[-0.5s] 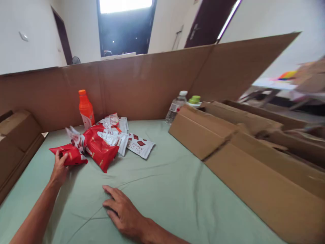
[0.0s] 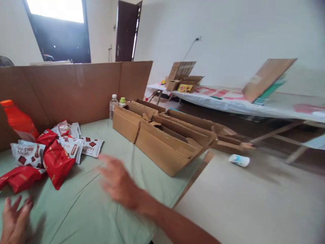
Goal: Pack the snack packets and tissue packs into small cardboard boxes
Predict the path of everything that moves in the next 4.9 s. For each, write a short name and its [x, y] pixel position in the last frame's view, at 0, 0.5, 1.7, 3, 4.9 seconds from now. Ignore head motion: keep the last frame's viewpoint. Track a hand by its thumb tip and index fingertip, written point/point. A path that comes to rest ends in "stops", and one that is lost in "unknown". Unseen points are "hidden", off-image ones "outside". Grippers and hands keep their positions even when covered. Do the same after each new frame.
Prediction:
open cardboard box with torn flaps: [167, 146] [166, 163] hidden [82, 216] [66, 218]
large red snack packet: [57, 163] [57, 163] [89, 150] [68, 204] [72, 227]
white Super Meal packet: [74, 149] [74, 149] [74, 149] [74, 149] [106, 177]
left hand: [26, 201]/[10, 191] outside/[85, 242] unknown
right hand: [100, 180]/[93, 171] [160, 173]/[154, 166] [85, 161]/[87, 166] [80, 198]/[79, 207] [102, 175]/[100, 177]

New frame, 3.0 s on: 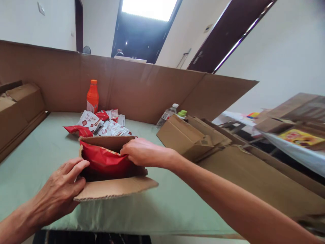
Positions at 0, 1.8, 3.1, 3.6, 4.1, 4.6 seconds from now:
open cardboard box with torn flaps: [113, 174] [108, 165] hidden [106, 168] [104, 173] [103, 173]
large red snack packet: [106, 161] [122, 167] hidden [88, 155] [94, 158] [102, 157]
white Super Meal packet: [114, 130] [143, 161] [114, 152] [111, 157] [101, 171] [107, 170]
left hand: [77, 184]/[82, 189] [107, 166]/[113, 180] unknown
right hand: [131, 157]/[125, 162] [143, 156]/[140, 157] [125, 147]/[129, 154] [125, 149]/[129, 152] [106, 157]/[102, 162] [115, 133]/[117, 129]

